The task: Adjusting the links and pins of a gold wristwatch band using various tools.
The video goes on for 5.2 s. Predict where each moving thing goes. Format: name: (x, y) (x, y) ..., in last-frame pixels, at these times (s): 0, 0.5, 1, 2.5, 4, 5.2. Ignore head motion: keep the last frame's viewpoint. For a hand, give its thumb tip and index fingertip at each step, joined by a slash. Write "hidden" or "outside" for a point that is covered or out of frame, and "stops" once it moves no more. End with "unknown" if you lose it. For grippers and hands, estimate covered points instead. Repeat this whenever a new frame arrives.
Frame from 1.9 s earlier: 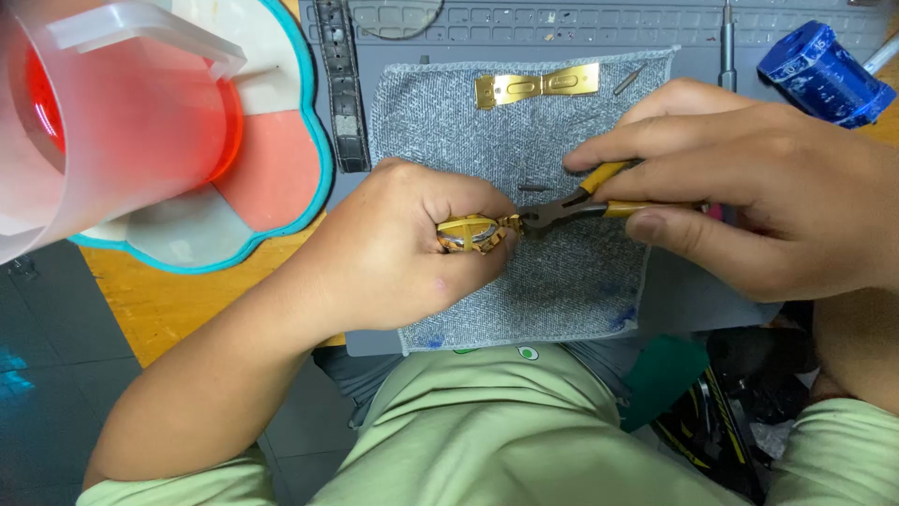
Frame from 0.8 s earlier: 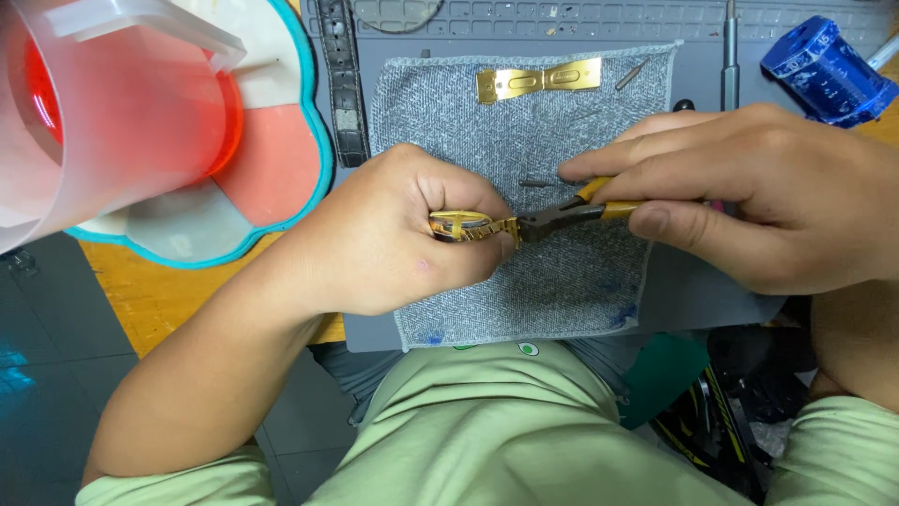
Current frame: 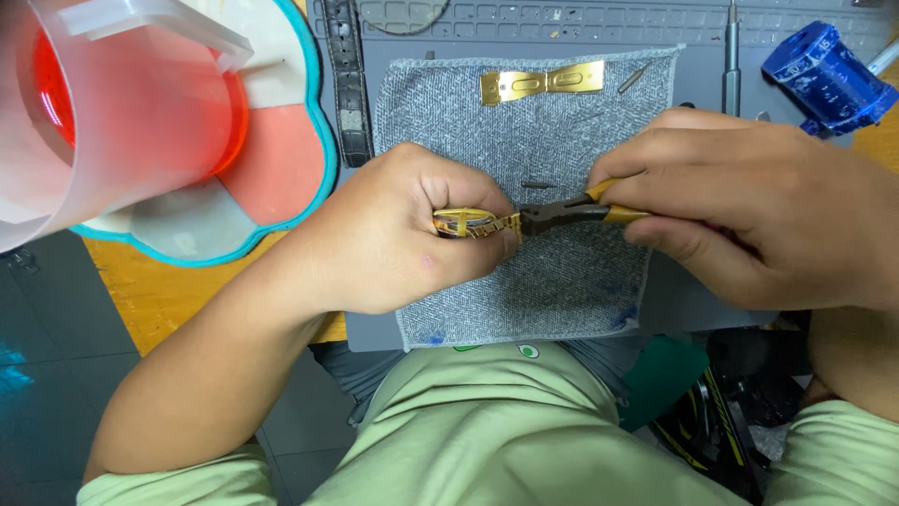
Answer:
gold wristwatch: (466, 224) (469, 224) (476, 242) (413, 198) (427, 176) (459, 183)
yellow-handled pliers: (573, 211) (575, 215) (596, 223) outside stops
left hand: (506, 250)/(506, 260) (505, 251)/(510, 257) (511, 269)/(513, 266) (432, 176)/(466, 189) (339, 85)/(490, 152) (441, 214)/(509, 109)
right hand: (637, 233)/(606, 213) (639, 243)/(609, 218) (661, 254)/(625, 227) unknown

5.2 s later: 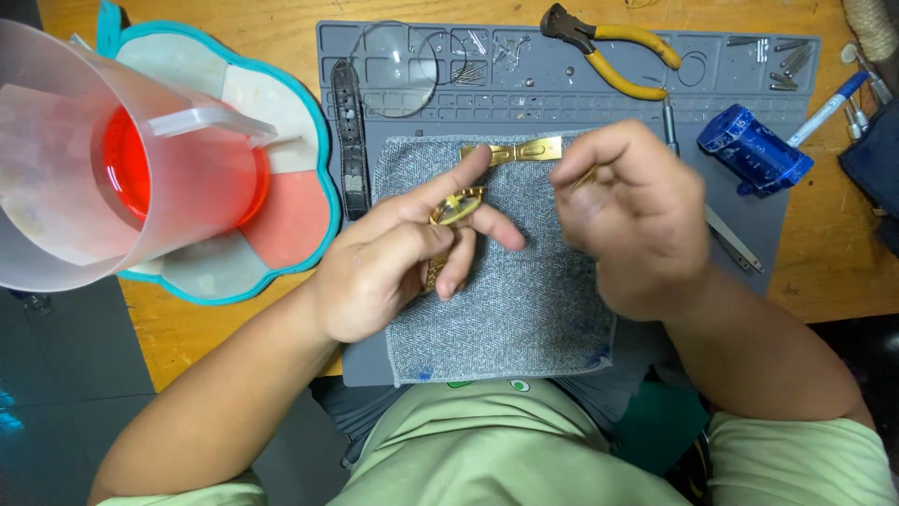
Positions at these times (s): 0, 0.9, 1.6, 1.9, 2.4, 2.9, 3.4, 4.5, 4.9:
gold wristwatch: (455, 209) (499, 208) (501, 207) (503, 202) (457, 224) (445, 203) (464, 217) (474, 213) (487, 247)
gold watch band section: (584, 177) (548, 180) (547, 181) (566, 193) (537, 210) (536, 203) (535, 214) (544, 210) (520, 232)
left hand: (441, 234)/(494, 153) (496, 245)/(473, 190) (495, 235)/(481, 219) (491, 243)/(465, 154) (466, 240)/(451, 214) (430, 217)/(488, 177) (479, 258)/(496, 183) (488, 255)/(496, 193) (488, 251)/(492, 210)
right hand: (572, 193)/(563, 175) (534, 205)/(515, 169) (536, 207)/(522, 177) (536, 211)/(520, 168) (532, 215)/(555, 155) (546, 196)/(587, 194) (526, 243)/(529, 208) (522, 225)/(535, 198) (527, 248)/(554, 226)

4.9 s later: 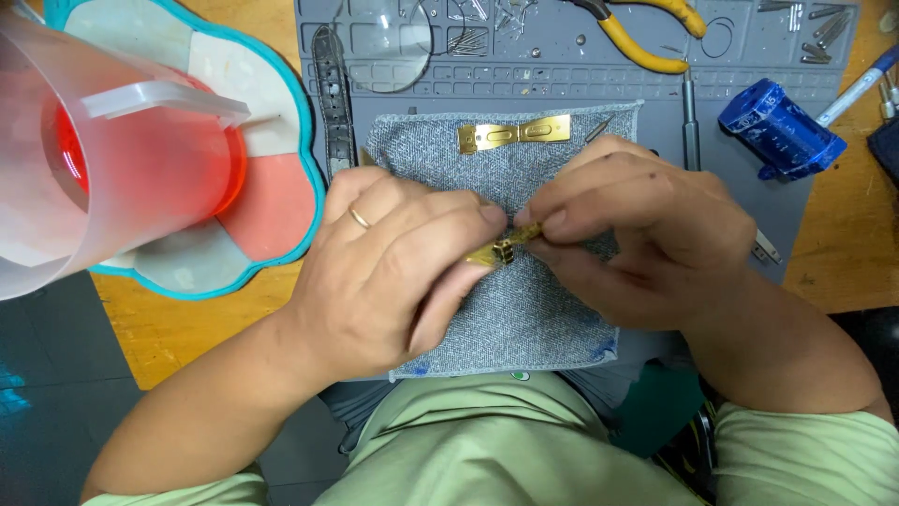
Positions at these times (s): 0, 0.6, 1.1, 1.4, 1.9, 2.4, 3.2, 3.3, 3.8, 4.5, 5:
gold wristwatch: (489, 254) (505, 267) (493, 259) (483, 251) (474, 249) (473, 244) (463, 248) (459, 249) (468, 266) (462, 255) (463, 253)
gold watch band section: (527, 233) (525, 259) (546, 247) (550, 234) (544, 234) (544, 235) (507, 244) (506, 244) (516, 230) (506, 193) (501, 190)
left hand: (490, 257)/(495, 213) (494, 261)/(505, 235) (498, 268)/(509, 234) (492, 285)/(503, 233) (486, 269)/(491, 248) (485, 277)/(496, 238) (483, 272)/(484, 253) (480, 273)/(480, 258) (477, 270)/(476, 266) (477, 250)/(470, 251) (478, 250)/(472, 249)
right hand: (533, 249)/(567, 231) (543, 271)/(542, 273) (541, 265)/(536, 249) (531, 264)/(533, 206) (526, 259)/(532, 225) (520, 261)/(530, 234) (521, 268)/(531, 254) (511, 266)/(535, 255) (549, 202)/(521, 188) (618, 132)/(625, 116) (586, 156)/(587, 156)

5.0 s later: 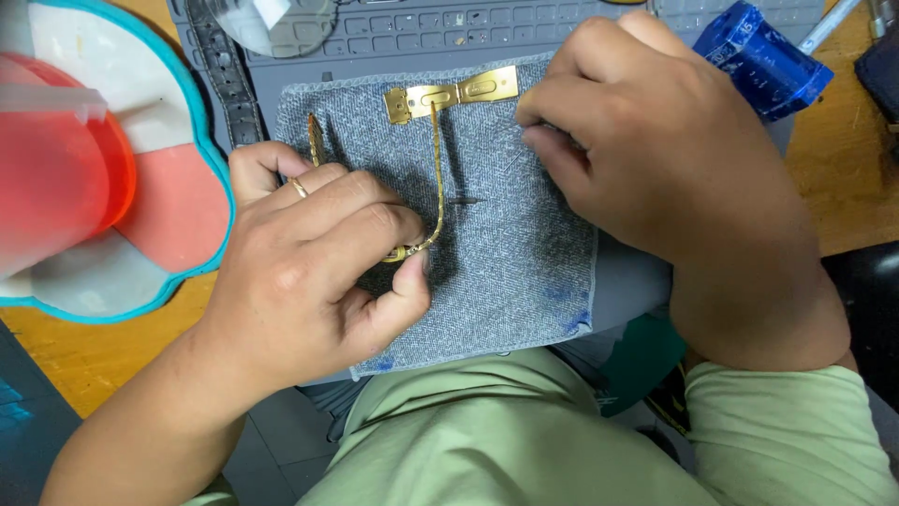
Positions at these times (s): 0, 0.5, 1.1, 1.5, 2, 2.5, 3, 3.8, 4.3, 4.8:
gold wristwatch: (402, 253) (408, 253) (348, 233) (373, 237) (395, 246) (395, 240) (400, 237) (383, 259) (390, 271) (402, 281)
gold watch band section: (440, 176) (425, 179) (378, 223) (385, 197) (411, 222) (415, 221) (419, 218) (426, 258) (437, 274) (440, 289)
left hand: (421, 247)/(412, 248) (416, 241)/(412, 249) (338, 259)/(345, 253) (355, 218)/(378, 215) (381, 248)/(399, 240) (386, 260)/(392, 249) (407, 264)/(402, 248) (406, 276)/(401, 276) (394, 308)/(407, 290) (381, 307)/(413, 289)
right hand: (542, 122)/(543, 122) (526, 120)/(529, 126) (494, 206)/(488, 205) (449, 259)/(441, 257) (447, 284)/(479, 257) (453, 304)/(495, 283) (458, 294)/(495, 259) (434, 312)/(417, 229) (438, 302)/(434, 247) (445, 318)/(448, 272)

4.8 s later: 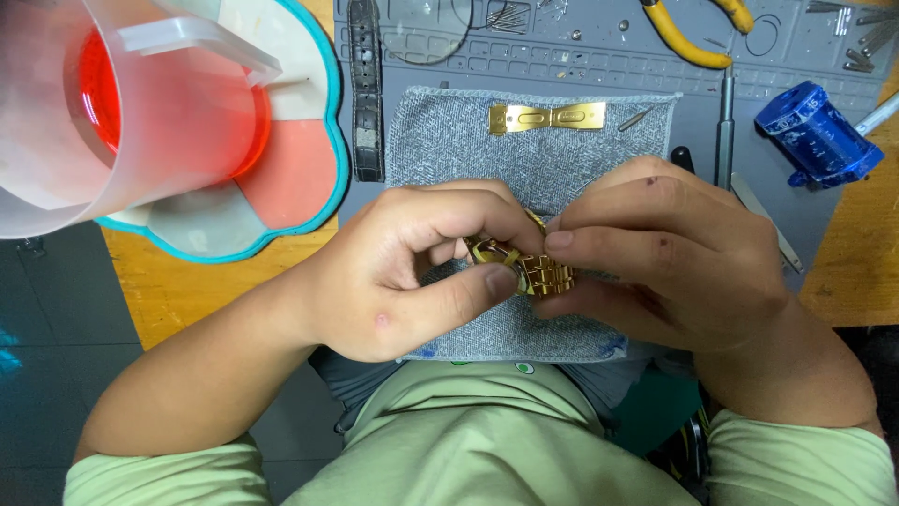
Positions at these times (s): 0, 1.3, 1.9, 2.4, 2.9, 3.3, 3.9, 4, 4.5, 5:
gold wristwatch: (511, 261) (522, 233) (535, 221) (530, 214) (532, 211) (537, 205) (561, 195) (562, 194) (550, 171) (538, 149)
gold watch band section: (545, 273) (552, 222) (541, 210) (534, 205) (547, 203) (548, 197) (570, 183) (569, 180) (557, 158) (545, 136)
left hand: (497, 278)/(530, 266) (516, 267)/(530, 230) (495, 223)/(517, 218) (503, 234)/(495, 233) (503, 244)/(529, 199) (505, 240)/(526, 189) (520, 229)/(554, 165) (523, 230)/(555, 172) (510, 215)/(534, 142) (503, 200)/(521, 123)
right hand: (532, 305)/(554, 259) (550, 275)/(561, 250) (555, 259)/(568, 242) (552, 262)/(566, 247) (570, 245)/(578, 237) (568, 237)/(579, 227) (596, 224)/(599, 217) (595, 222)/(604, 216) (589, 227)/(599, 181) (587, 236)/(576, 172)

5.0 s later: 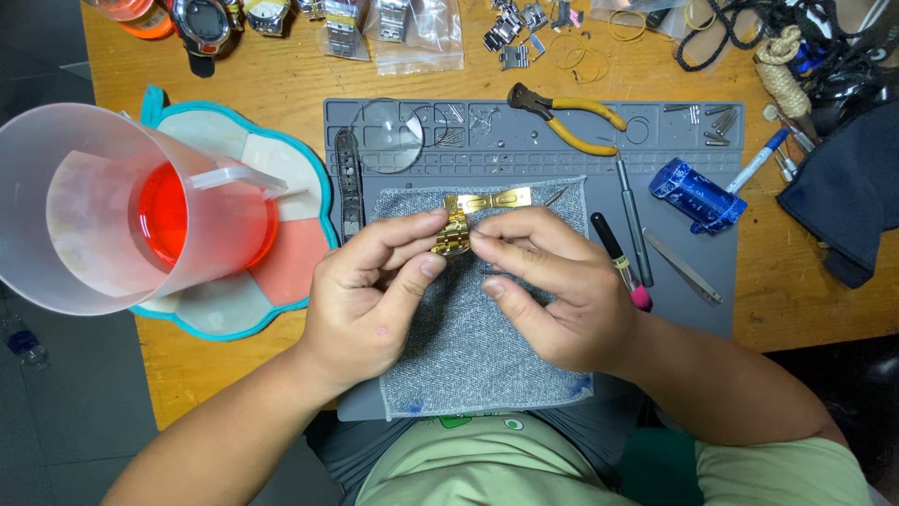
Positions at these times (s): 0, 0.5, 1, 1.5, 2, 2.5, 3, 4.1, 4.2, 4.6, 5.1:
gold wristwatch: (451, 233) (450, 234) (449, 236) (457, 245) (475, 255) (476, 254) (463, 243) (461, 236) (462, 238) stops
yellow-handled pliers: (560, 115) (560, 115) (560, 115) (560, 115) (560, 115) (560, 115) (560, 115) (568, 114) (562, 110) (613, 140) (552, 253)
gold watch band section: (454, 225) (452, 226) (451, 227) (459, 236) (479, 245) (480, 243) (467, 230) (460, 225) (462, 227) (467, 230) (469, 234)
left hand: (435, 268)/(437, 219) (432, 265)/(438, 215) (430, 270)/(433, 214) (440, 278)/(443, 219) (461, 286)/(465, 231) (462, 283)/(467, 233) (452, 280)/(449, 225) (446, 262)/(449, 203) (445, 266)/(452, 207) (456, 276)/(460, 215) (457, 281)/(458, 220)
right hand: (494, 286)/(471, 243) (490, 288)/(467, 243) (490, 289)/(471, 239) (492, 271)/(490, 253) (504, 270)/(499, 260) (501, 271)/(502, 265) (668, 230)/(681, 210) (571, 141)/(591, 111) (570, 141)/(584, 117) (630, 160)/(646, 165) (572, 289)/(579, 272)

